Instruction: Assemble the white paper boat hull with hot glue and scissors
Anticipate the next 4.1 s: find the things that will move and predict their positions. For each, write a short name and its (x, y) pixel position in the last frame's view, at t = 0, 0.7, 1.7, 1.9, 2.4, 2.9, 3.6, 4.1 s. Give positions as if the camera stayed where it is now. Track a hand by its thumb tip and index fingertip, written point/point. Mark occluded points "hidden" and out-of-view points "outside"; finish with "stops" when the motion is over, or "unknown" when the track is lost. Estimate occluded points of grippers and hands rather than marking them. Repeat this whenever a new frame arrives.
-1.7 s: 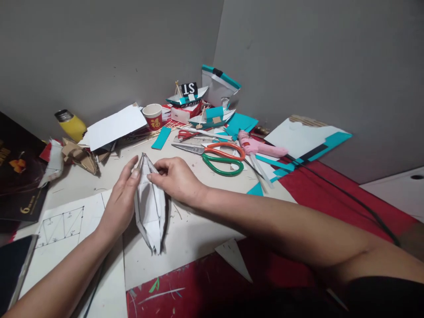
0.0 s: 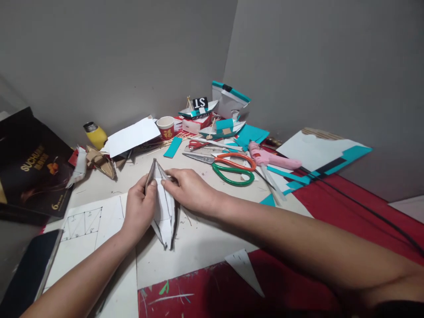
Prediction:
white and teal paper boat hull: (163, 206) (167, 214) (162, 206) (162, 207) (132, 186) (133, 189) (135, 190) (126, 185)
left hand: (158, 181)/(163, 179) (162, 182)/(165, 175) (158, 177)/(159, 171) (159, 178)/(159, 171) (119, 162)/(115, 155) (114, 168)/(112, 159) (119, 171)/(116, 161) (108, 167)/(104, 158)
right hand: (163, 180)/(164, 184) (162, 186)/(161, 189) (163, 186)/(159, 180) (163, 188)/(158, 181) (153, 191)/(157, 191) (155, 202)/(157, 208) (151, 200)/(151, 204) (162, 179)/(156, 169)

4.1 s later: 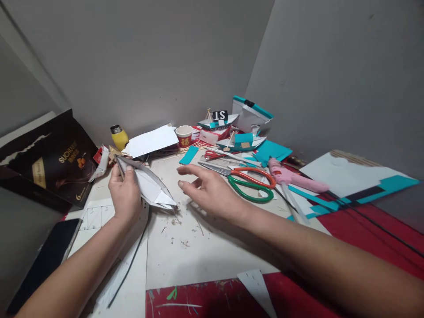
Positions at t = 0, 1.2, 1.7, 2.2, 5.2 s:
white and teal paper boat hull: (147, 184) (156, 196) (139, 180) (93, 135) (134, 153)
scissors with orange and green handles: (241, 178) (240, 178) (245, 255) (240, 250) (229, 255)
left hand: (134, 165)/(131, 157) (144, 170)/(144, 165) unknown
right hand: (182, 183)/(177, 173) (250, 184)/(255, 178) (274, 313)/(245, 244) (243, 297)/(239, 273) (227, 277)/(233, 278)

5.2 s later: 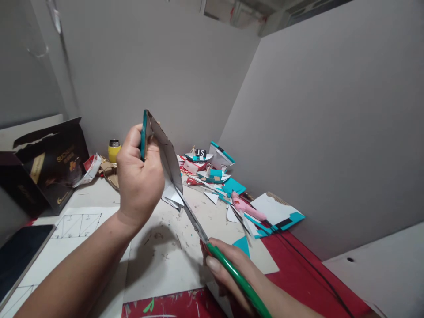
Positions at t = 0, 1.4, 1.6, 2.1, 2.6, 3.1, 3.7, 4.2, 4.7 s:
white and teal paper boat hull: (166, 163) (167, 169) (162, 168) (160, 171) (175, 185) (176, 183) (176, 185) (185, 186) (184, 186)
scissors with orange and green handles: (208, 246) (211, 243) (226, 253) (222, 224) (231, 223) stops
left hand: (158, 138)/(164, 128) (155, 137)/(159, 129) (148, 135)/(152, 126) (150, 137)/(154, 128) (171, 155)/(176, 151) (170, 157)/(174, 152) (171, 160)/(175, 155) (180, 161)/(185, 154) unknown
right hand: (207, 258)/(208, 269) (212, 266)/(204, 257) (221, 276)/(219, 272) (226, 224)/(231, 224) (195, 227)/(181, 222) (210, 223)/(201, 212) (217, 210)/(212, 205) (191, 221)/(191, 236) (194, 218)/(194, 223)

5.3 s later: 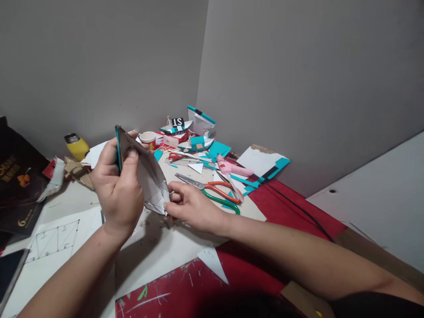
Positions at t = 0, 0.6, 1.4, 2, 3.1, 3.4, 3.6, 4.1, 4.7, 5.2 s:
white and teal paper boat hull: (147, 177) (152, 177) (151, 169) (150, 174) (180, 165) (182, 159) (176, 163) (170, 183) (180, 189) (186, 199)
left hand: (135, 150)/(135, 137) (143, 152)/(145, 141) (127, 133)/(146, 131) (117, 137)/(146, 143) (121, 132)/(145, 139) (137, 143)/(149, 141) (145, 150)/(159, 144) (161, 168)/(176, 157) (169, 170)/(175, 171) (177, 180)/(178, 181)
right hand: (167, 208)/(169, 205) (160, 198)/(160, 202) (161, 196)/(159, 198) (150, 209)/(152, 174) (202, 168)/(179, 179) (203, 163)/(181, 176) (200, 164)/(178, 179) (195, 155)/(176, 151) (187, 167)/(180, 166) (188, 179)/(186, 180)

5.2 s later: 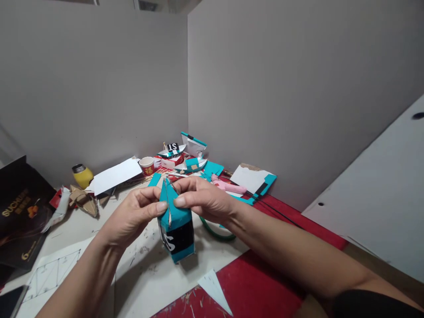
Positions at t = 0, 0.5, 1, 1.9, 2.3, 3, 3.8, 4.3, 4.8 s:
white and teal paper boat hull: (176, 222) (177, 224) (170, 216) (176, 213) (174, 211) (176, 213) (172, 211) (171, 193) (160, 206)
left hand: (168, 205)/(170, 205) (171, 205)/(172, 207) (163, 193)/(163, 197) (168, 192)/(171, 198) (167, 193)/(171, 200) (170, 193)/(171, 202) (161, 181)/(163, 181) (181, 203)/(168, 177) (155, 182)/(165, 177)
right hand: (175, 204)/(175, 205) (175, 205)/(176, 205) (168, 196)/(168, 194) (171, 187)/(174, 191) (174, 192)/(173, 193) (173, 193)/(173, 196) (169, 188)/(168, 189) (171, 179)/(171, 182) (178, 167)/(174, 165)

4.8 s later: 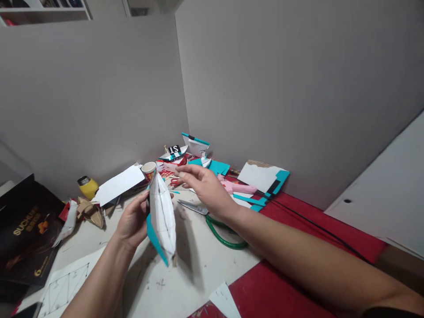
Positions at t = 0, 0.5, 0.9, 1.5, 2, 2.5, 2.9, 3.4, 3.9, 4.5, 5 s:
white and teal paper boat hull: (162, 217) (173, 218) (179, 236) (188, 263) (193, 267) (200, 281) (200, 286) (184, 256) (183, 260) (188, 269) (187, 272)
left hand: (154, 192)/(165, 186) (169, 195)/(179, 194) (179, 204)/(176, 195) (184, 229)/(183, 223) (185, 228)/(186, 225) (180, 227)/(181, 216) (181, 227)/(184, 220) (161, 220)/(161, 212) (158, 222)/(160, 214) (166, 225)/(168, 217) (167, 227)/(169, 218)
right hand: (176, 175)/(172, 173) (177, 191)/(179, 193) (180, 207)/(179, 203) (187, 228)/(187, 233) (190, 230)/(190, 236) (185, 232)/(182, 234) (185, 235)/(183, 235) (181, 234)/(181, 237) (183, 247)/(172, 232) (182, 250)/(174, 244) (179, 254)/(178, 254)

